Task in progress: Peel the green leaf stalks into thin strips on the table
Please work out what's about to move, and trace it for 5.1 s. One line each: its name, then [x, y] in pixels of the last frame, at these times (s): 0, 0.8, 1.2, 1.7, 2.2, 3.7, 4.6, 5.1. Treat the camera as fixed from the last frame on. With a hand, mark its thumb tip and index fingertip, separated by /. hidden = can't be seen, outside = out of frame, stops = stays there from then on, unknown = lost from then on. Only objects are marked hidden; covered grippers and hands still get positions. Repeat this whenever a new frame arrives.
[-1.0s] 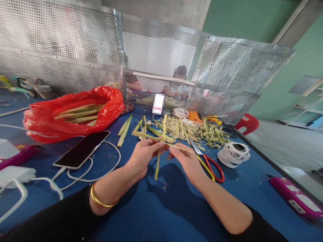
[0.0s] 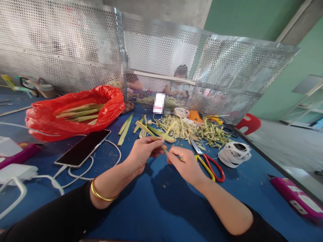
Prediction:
crossed green leaf strips: [163, 146] [168, 154] [162, 142] [164, 143] [172, 154] [172, 163] [164, 151] [163, 148]
left hand: [164, 141]/[163, 141] [172, 150]/[171, 155] [162, 142]/[163, 140] [165, 144]/[166, 141] [173, 154]/[175, 153] [178, 166]/[172, 171] [168, 147]/[171, 150] [172, 150]/[169, 152]
right hand: [168, 153]/[171, 165] [177, 141]/[174, 146] [169, 153]/[166, 147] [175, 143]/[174, 146] [181, 139]/[182, 144] [175, 146]/[175, 152] [171, 155]/[167, 157] [162, 164]/[157, 164]

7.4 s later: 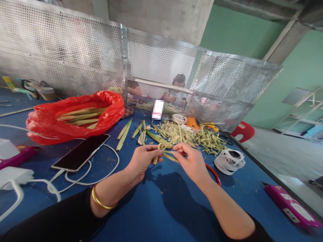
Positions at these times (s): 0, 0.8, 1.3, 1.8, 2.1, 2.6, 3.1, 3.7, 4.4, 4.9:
crossed green leaf strips: [161, 150] [165, 154] [167, 156] [166, 158] [167, 157] [166, 156] [167, 158] [170, 166] [174, 177] [176, 177]
left hand: [165, 151]/[163, 150] [166, 156]/[164, 155] [165, 159]/[164, 153] [162, 162]/[162, 160] [162, 162]/[163, 161] [164, 160]/[162, 156] [163, 162]/[163, 159] [165, 167]/[166, 167] [177, 180]/[172, 184] [183, 180]/[176, 186]
right hand: [173, 153]/[173, 152] [172, 154]/[173, 158] [170, 157]/[171, 163] [169, 159]/[170, 164] [169, 159]/[170, 163] [170, 156]/[169, 158] [170, 157]/[170, 159] [169, 157]/[170, 163] [172, 152]/[173, 159] [170, 153]/[172, 161]

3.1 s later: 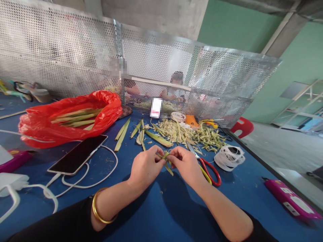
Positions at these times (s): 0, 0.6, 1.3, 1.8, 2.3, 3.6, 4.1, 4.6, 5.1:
crossed green leaf strips: [166, 157] [169, 165] [174, 177] [176, 176] [166, 161] [160, 154] [162, 153] [164, 154] [165, 161]
left hand: [162, 161]/[163, 159] [165, 166]/[166, 166] [177, 179]/[172, 184] [183, 179]/[176, 185] [173, 161]/[169, 167] [165, 150]/[163, 150] [167, 149]/[166, 155] [168, 151]/[166, 155] [171, 153]/[171, 164]
right hand: [169, 156]/[170, 158] [168, 156]/[169, 162] [172, 151]/[172, 158] [169, 153]/[171, 160] [171, 152]/[172, 157] [154, 167]/[158, 180] [170, 155]/[172, 163] [173, 152]/[174, 162] [171, 151]/[171, 156]

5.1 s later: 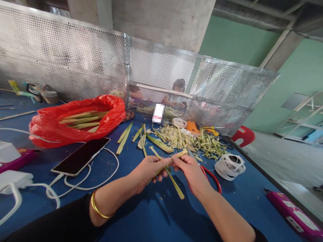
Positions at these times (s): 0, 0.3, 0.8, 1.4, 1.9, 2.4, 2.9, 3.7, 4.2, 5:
crossed green leaf strips: [167, 166] [171, 170] [170, 166] [171, 173] [174, 179] [166, 162] [170, 171] [164, 157] [163, 157] [163, 160]
left hand: [172, 159]/[172, 170] [175, 167]/[174, 174] [174, 161]/[175, 169] [176, 170]/[167, 183] [179, 176]/[177, 185] [170, 159]/[171, 166] [174, 167]/[174, 174] [168, 158]/[168, 157] [164, 156]/[164, 152] [170, 158]/[168, 160]
right hand: [172, 157]/[172, 161] [175, 156]/[175, 162] [176, 154]/[175, 160] [175, 157]/[174, 153] [171, 161]/[175, 168] [184, 149]/[183, 154] [173, 157]/[174, 164] [162, 169]/[163, 178] [162, 167]/[165, 178] [177, 152]/[175, 155]

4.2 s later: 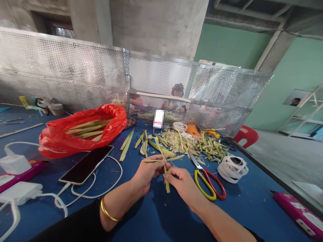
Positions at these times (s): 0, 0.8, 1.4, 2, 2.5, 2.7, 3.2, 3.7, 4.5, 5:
crossed green leaf strips: [165, 162] [165, 165] [168, 156] [169, 162] [171, 168] [172, 169] [174, 183] [169, 171] [169, 163] [170, 167]
left hand: [166, 161]/[166, 156] [172, 162]/[171, 164] [156, 145]/[170, 155] [169, 160]/[170, 162] [174, 167]/[176, 166] [174, 167]/[175, 166] [180, 178]/[179, 187] [171, 167]/[172, 173] [171, 165]/[172, 162] [172, 165]/[174, 163]
right hand: [165, 172]/[168, 183] [178, 156]/[177, 159] [173, 163]/[175, 171] [175, 162]/[173, 164] [171, 170]/[167, 173] [172, 168]/[167, 164] [173, 165]/[173, 166] [172, 171]/[170, 175] [165, 179]/[159, 179] [175, 163]/[176, 169]

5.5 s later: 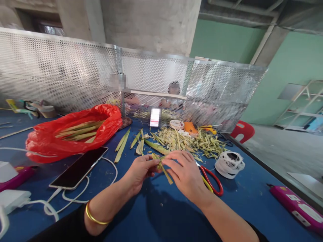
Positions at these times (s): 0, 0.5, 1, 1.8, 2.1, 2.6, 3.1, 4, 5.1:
crossed green leaf strips: [160, 164] [164, 164] [165, 164] [161, 159] [160, 162] [164, 168] [165, 169] [168, 176] [172, 182]
left hand: [163, 161]/[161, 161] [168, 168]/[170, 168] [170, 169]/[171, 165] [162, 159]/[163, 160] [163, 162]/[161, 162] [166, 168]/[161, 166] [168, 170]/[162, 168] [169, 179]/[171, 180] [182, 186]/[175, 197]
right hand: [170, 166]/[162, 161] [169, 164]/[170, 170] [168, 163]/[172, 170] [172, 164]/[169, 158] [169, 164]/[167, 164] [170, 162]/[171, 166] [169, 166]/[168, 172] [169, 168]/[169, 173] [169, 163]/[170, 170]

